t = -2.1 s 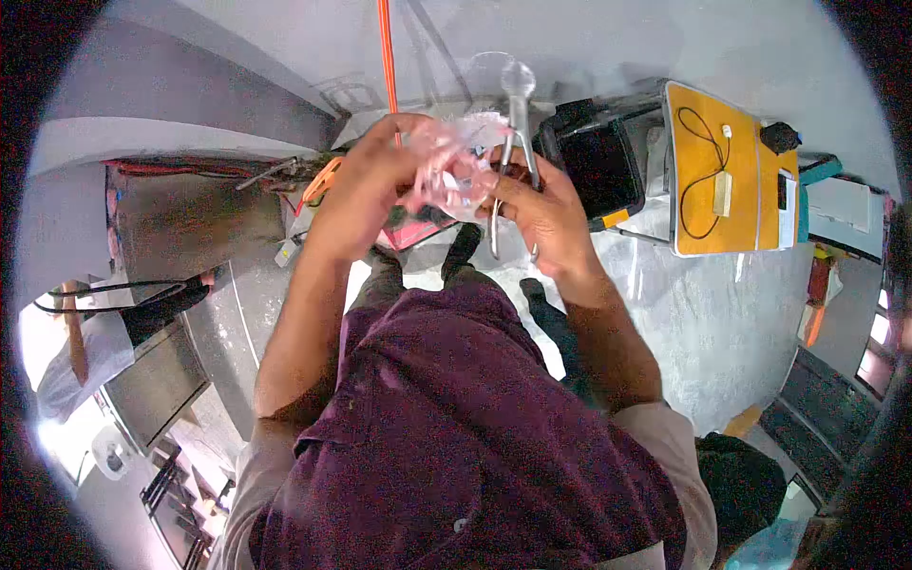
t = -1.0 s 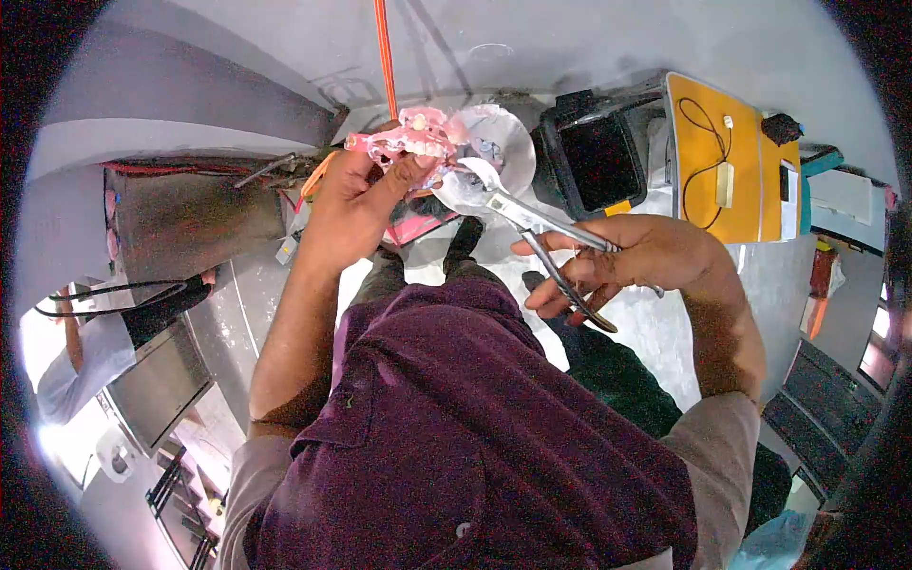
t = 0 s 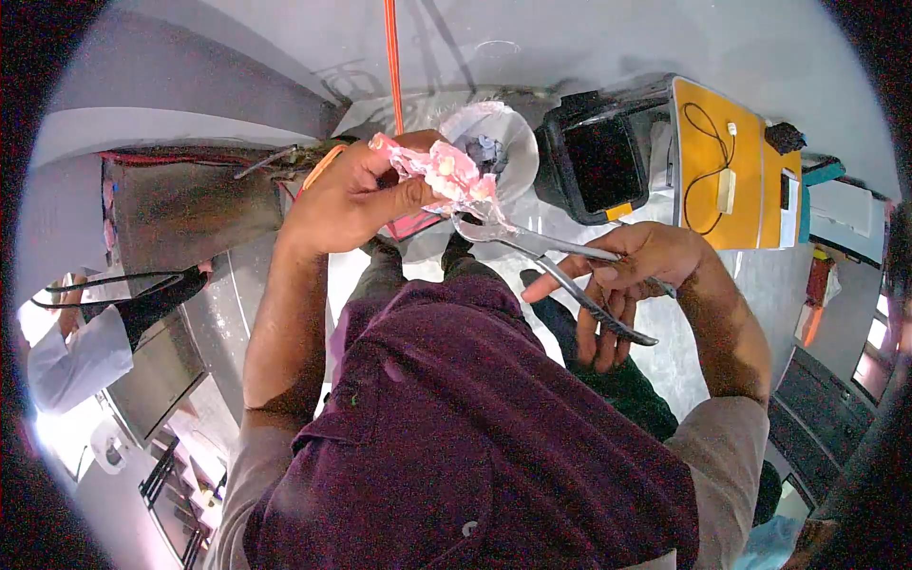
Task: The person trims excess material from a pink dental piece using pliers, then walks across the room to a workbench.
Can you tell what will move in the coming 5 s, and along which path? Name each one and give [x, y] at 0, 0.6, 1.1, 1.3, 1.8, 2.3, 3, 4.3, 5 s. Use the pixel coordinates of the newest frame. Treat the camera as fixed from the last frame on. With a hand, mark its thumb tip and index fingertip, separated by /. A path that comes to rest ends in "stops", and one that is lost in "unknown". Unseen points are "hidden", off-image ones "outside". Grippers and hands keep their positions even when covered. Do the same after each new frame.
pink dental piece: [445, 174] [435, 156] [452, 177] [463, 168] [431, 128] [405, 125] [409, 151] [433, 143] [427, 143]
steel pliers: [544, 249] [538, 241] [514, 280] [520, 264] [532, 213] [517, 221] [509, 222] [515, 209] [523, 224]
left hand: [438, 186]/[456, 175] [426, 177]/[440, 167] [418, 212]/[450, 192] [452, 190]/[466, 186] [435, 129]/[446, 138] [412, 137]/[419, 138] [419, 158]/[426, 137] [432, 150]/[450, 145] [394, 142]/[427, 129]
right hand: [597, 271]/[543, 290] [582, 255]/[570, 307] [567, 290]/[559, 346] [567, 276]/[542, 323] [545, 247]/[528, 232] [546, 269]/[536, 236] [546, 252]/[511, 242] [530, 259]/[510, 228] [552, 275]/[521, 249]

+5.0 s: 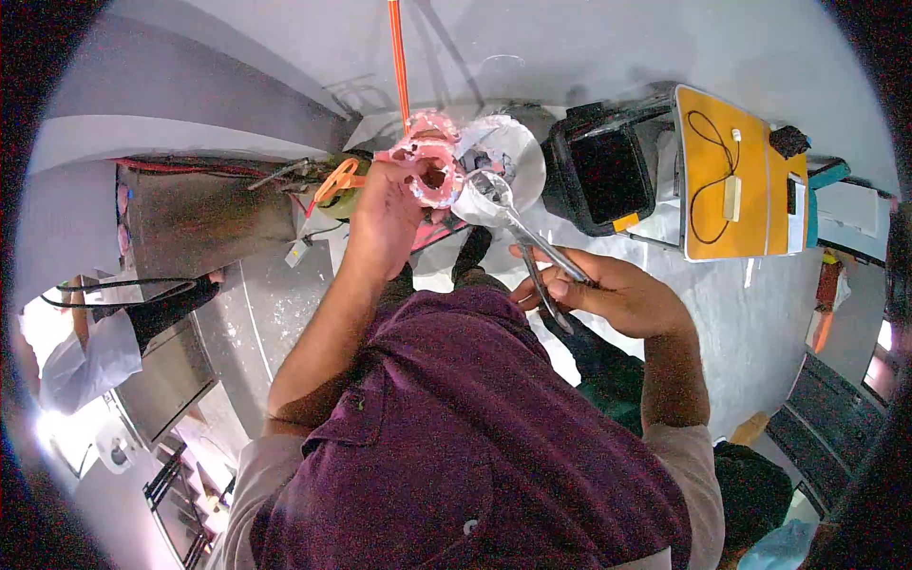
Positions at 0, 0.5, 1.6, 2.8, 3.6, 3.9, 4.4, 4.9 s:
pink dental piece: [432, 157] [424, 145] [393, 140] [443, 143] [414, 126] [438, 141] [417, 129] [405, 123]
steel pliers: [524, 234] [496, 229] [472, 229] [493, 228] [483, 208] [488, 220] [492, 209] [487, 207]
left hand: [400, 156]/[432, 143] [413, 142]/[434, 140] [400, 137]/[409, 126] [440, 141]/[454, 141] [434, 130]/[435, 121] [444, 141]/[452, 135] [433, 132]/[436, 114] [420, 125]/[426, 110]
right hand: [552, 282]/[524, 258] [523, 278]/[508, 242] [491, 272]/[489, 235] [509, 262]/[498, 240] [495, 245]/[490, 228] [498, 257]/[483, 239] [506, 243]/[506, 213] [500, 251]/[495, 208]

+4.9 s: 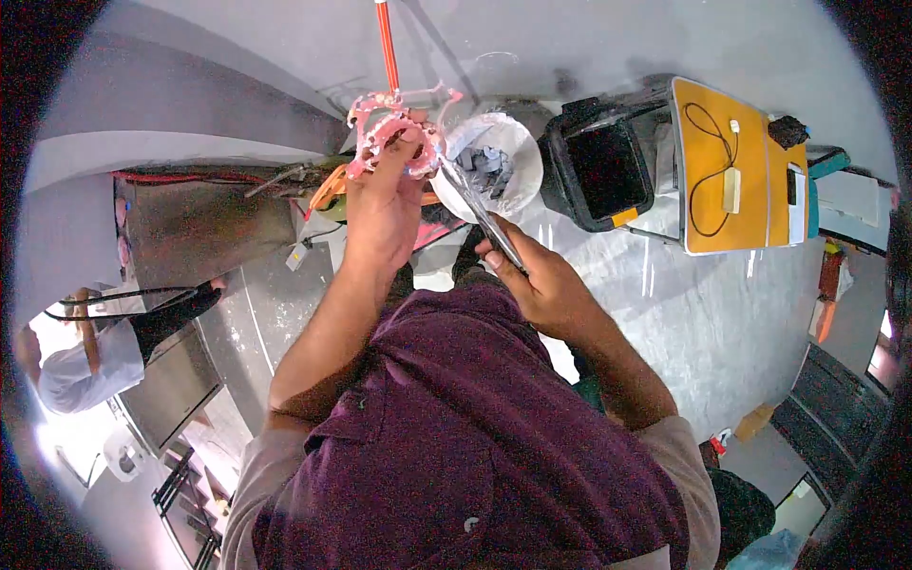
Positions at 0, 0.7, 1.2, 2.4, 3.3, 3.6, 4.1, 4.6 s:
pink dental piece: [392, 131] [390, 138] [388, 134] [393, 136] [439, 142] [415, 129] [430, 144] [437, 153]
steel pliers: [479, 211] [475, 213] [472, 210] [476, 218] [482, 211] [473, 217] [472, 229] [473, 235]
left hand: [407, 133]/[413, 117] [403, 136]/[407, 123] [405, 130]/[411, 117] [414, 137]/[417, 121] [444, 144]/[449, 122] [421, 134]/[437, 133] [432, 152]/[439, 150] [436, 156]/[446, 157]
right hand: [493, 255]/[487, 211] [481, 251]/[469, 224] [477, 248]/[466, 228] [481, 258]/[474, 237] [487, 246]/[477, 237] [486, 259]/[479, 226] [496, 264]/[488, 228] [493, 270]/[486, 246]

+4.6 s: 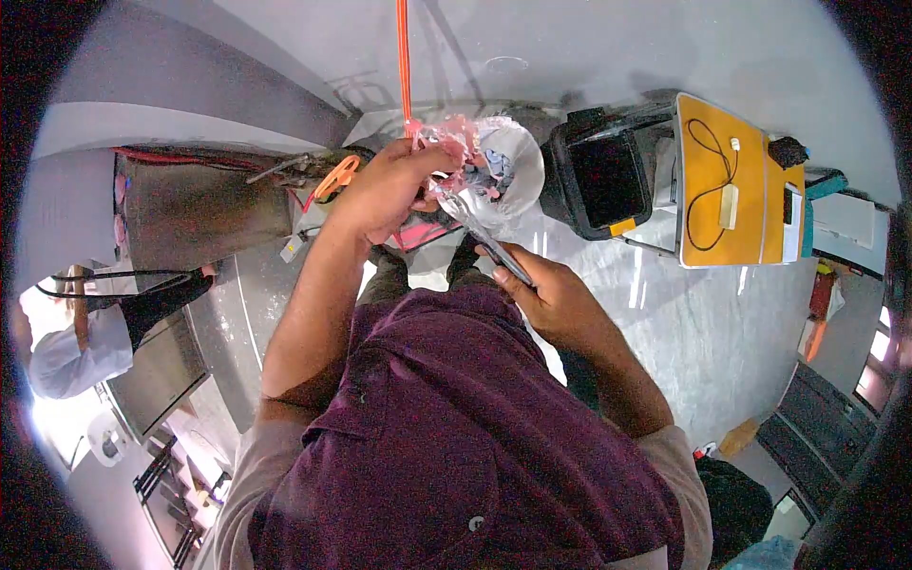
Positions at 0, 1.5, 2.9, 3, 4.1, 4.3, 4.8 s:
pink dental piece: [452, 151] [458, 173] [443, 184] [440, 166] [445, 169] [440, 163] [433, 162]
steel pliers: [482, 235] [477, 256] [466, 301] [472, 290] [479, 269] [477, 264] [471, 260]
left hand: [451, 154]/[459, 156] [458, 146]/[491, 120] [384, 95]/[524, 138] [400, 80]/[499, 127] [428, 98]/[489, 143] [419, 94]/[482, 134] [398, 100]/[465, 125]
right hand: [500, 270]/[493, 247] [488, 291]/[479, 273] [489, 340]/[478, 297] [492, 335]/[481, 293] [503, 318]/[495, 287] [496, 311]/[493, 294] [491, 302]/[486, 303]

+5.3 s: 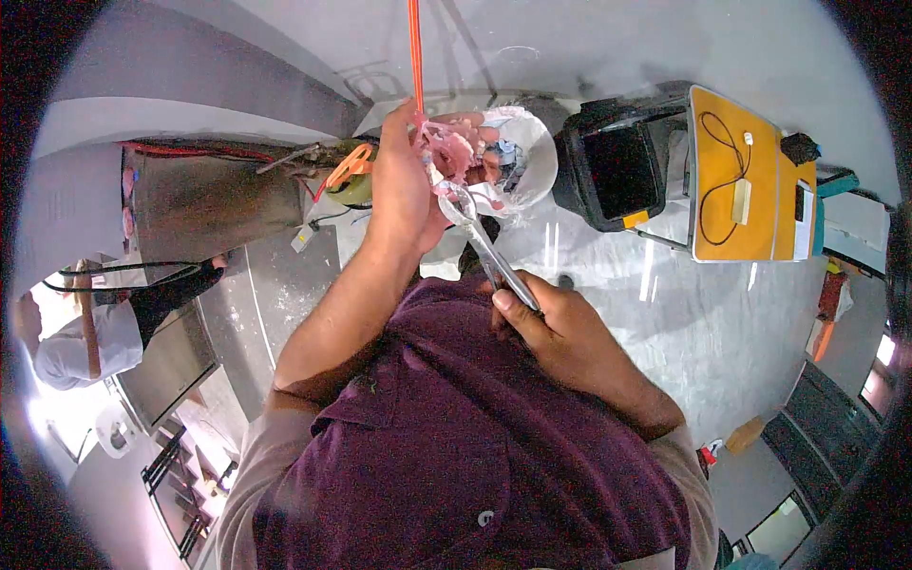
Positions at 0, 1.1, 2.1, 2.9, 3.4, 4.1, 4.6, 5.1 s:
pink dental piece: [453, 151] [471, 181] [455, 171] [464, 177] [476, 183] [472, 175] [470, 182] [481, 190]
steel pliers: [486, 248] [489, 267] [495, 254] [494, 251] [496, 253] [544, 232] [564, 235] [557, 230]
left hand: [408, 96]/[482, 118] [493, 115]/[534, 170] [468, 116]/[477, 155] [477, 115]/[486, 157] [493, 126]/[523, 184] [474, 116]/[537, 151] [476, 116]/[542, 155] [504, 143]/[538, 156]
right hand: [502, 292]/[497, 288] [513, 294]/[505, 332] [513, 292]/[516, 288] [509, 281]/[516, 288] [510, 278]/[503, 292] [562, 274]/[545, 249] [588, 278]/[578, 254] [585, 272]/[576, 265]

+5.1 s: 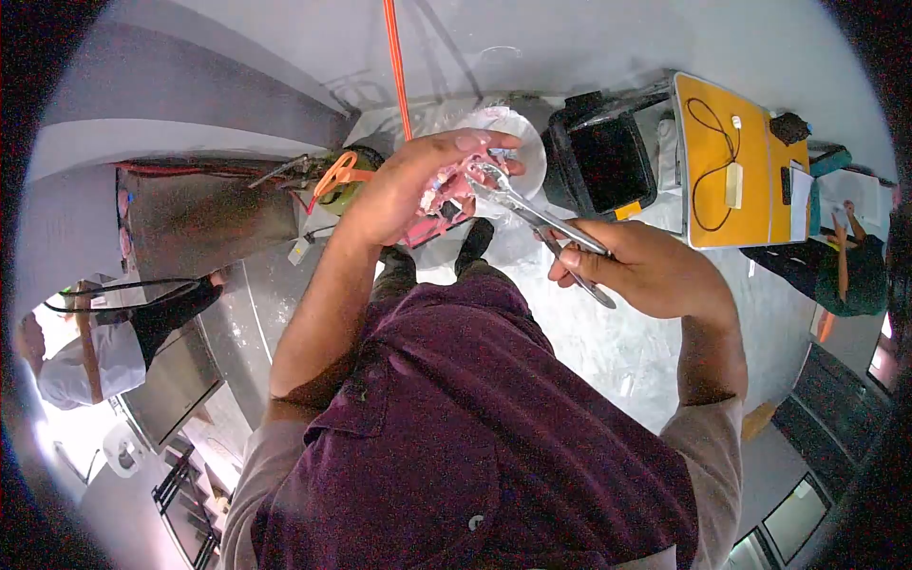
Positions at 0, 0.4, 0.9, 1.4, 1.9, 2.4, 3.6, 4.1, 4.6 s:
pink dental piece: [456, 182] [443, 191] [446, 193] [445, 200] [421, 157] [433, 163] [431, 155] [438, 153] [441, 152]
steel pliers: [536, 217] [533, 220] [529, 226] [526, 228] [550, 205] [554, 225] [500, 229] [510, 226] [500, 230]
left hand: [473, 134]/[512, 146] [467, 142]/[506, 149] [465, 151]/[478, 179] [469, 163]/[482, 189] [421, 107]/[463, 137] [412, 115]/[468, 129] [400, 117]/[433, 108] [410, 116]/[449, 107] [426, 123]/[452, 114]
right hand: [566, 256]/[559, 252] [566, 246]/[545, 276] [554, 253]/[542, 269] [551, 247]/[535, 271] [558, 224]/[538, 235] [580, 263]/[561, 238] [514, 266]/[500, 275] [527, 255]/[506, 287] [502, 259]/[496, 271]

